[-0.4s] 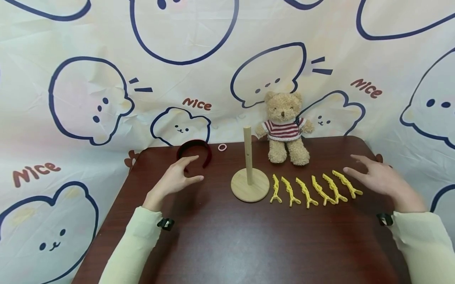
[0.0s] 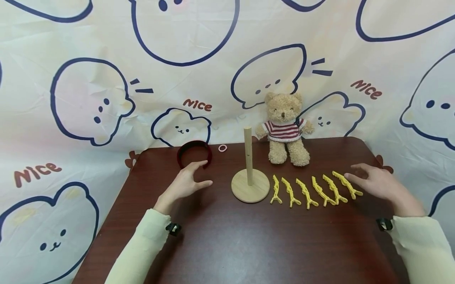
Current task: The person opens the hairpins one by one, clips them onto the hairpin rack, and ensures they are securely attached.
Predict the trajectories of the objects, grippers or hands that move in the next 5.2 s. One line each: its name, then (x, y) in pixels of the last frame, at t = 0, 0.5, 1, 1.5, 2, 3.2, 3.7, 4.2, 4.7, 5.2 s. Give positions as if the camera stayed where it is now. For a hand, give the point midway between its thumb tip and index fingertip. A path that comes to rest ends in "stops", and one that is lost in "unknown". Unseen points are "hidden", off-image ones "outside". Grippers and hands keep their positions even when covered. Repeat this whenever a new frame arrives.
yellow hair clip: (347, 184) (347, 184) (347, 184) (347, 184) (346, 183) (346, 178) (331, 173) (306, 175) (294, 178) (280, 177)
left hand: (205, 172) (220, 177) (232, 184) (236, 186) stops
right hand: (345, 171) (347, 181) (349, 185) (351, 191) (349, 197) (352, 187) (338, 181) (314, 182) (301, 184) (287, 184)

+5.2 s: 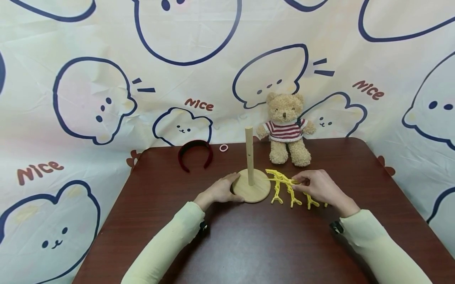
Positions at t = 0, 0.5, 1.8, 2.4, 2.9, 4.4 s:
yellow hair clip: (282, 177) (269, 177) (255, 176) stops
right hand: (288, 184) (276, 183) (261, 181) (260, 179) (260, 179) (302, 182)

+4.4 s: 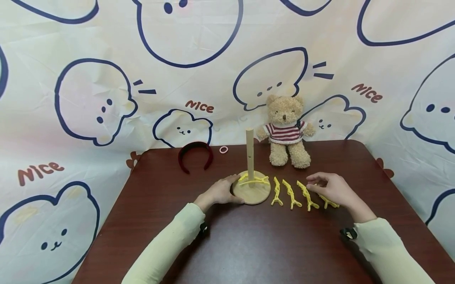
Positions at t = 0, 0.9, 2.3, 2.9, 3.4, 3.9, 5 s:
yellow hair clip: (335, 190) (335, 190) (334, 188) (333, 189) (333, 185) (321, 178) (286, 174)
right hand: (302, 183) (329, 190) (337, 202) (340, 200) (338, 194) (327, 187) (292, 182)

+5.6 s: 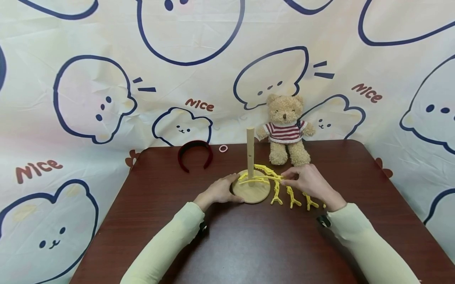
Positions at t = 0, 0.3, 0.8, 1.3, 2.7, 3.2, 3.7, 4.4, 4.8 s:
yellow hair clip: (269, 174) (262, 174) (257, 171) stops
right hand: (277, 180) (269, 179) (263, 177) (260, 176) (267, 174) (285, 177) (303, 184) (318, 198) (321, 201)

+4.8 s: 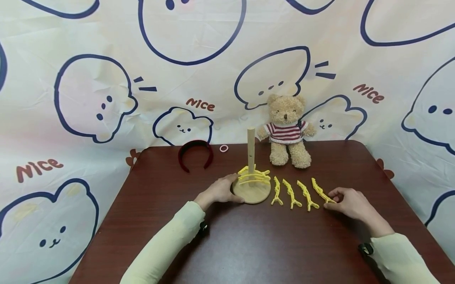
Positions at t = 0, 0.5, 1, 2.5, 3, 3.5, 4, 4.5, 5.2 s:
yellow hair clip: (321, 192) (322, 191) (323, 186) (290, 171) (280, 169) (270, 167) (261, 167) (256, 167) (255, 166)
right hand: (321, 201) (326, 204) (328, 196) (297, 175) (289, 173) (277, 170) (267, 169) (263, 169) (262, 168)

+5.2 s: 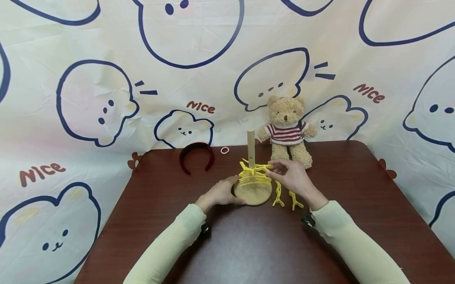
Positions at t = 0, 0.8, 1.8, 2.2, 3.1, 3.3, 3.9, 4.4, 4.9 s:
yellow hair clip: (309, 198) (309, 198) (309, 198) (309, 198) (309, 191) (309, 192) (312, 187) (311, 180) (301, 171)
right hand: (263, 169) (281, 175) (305, 192) (307, 200) (312, 200) (312, 202) (317, 192) (317, 184) (308, 173)

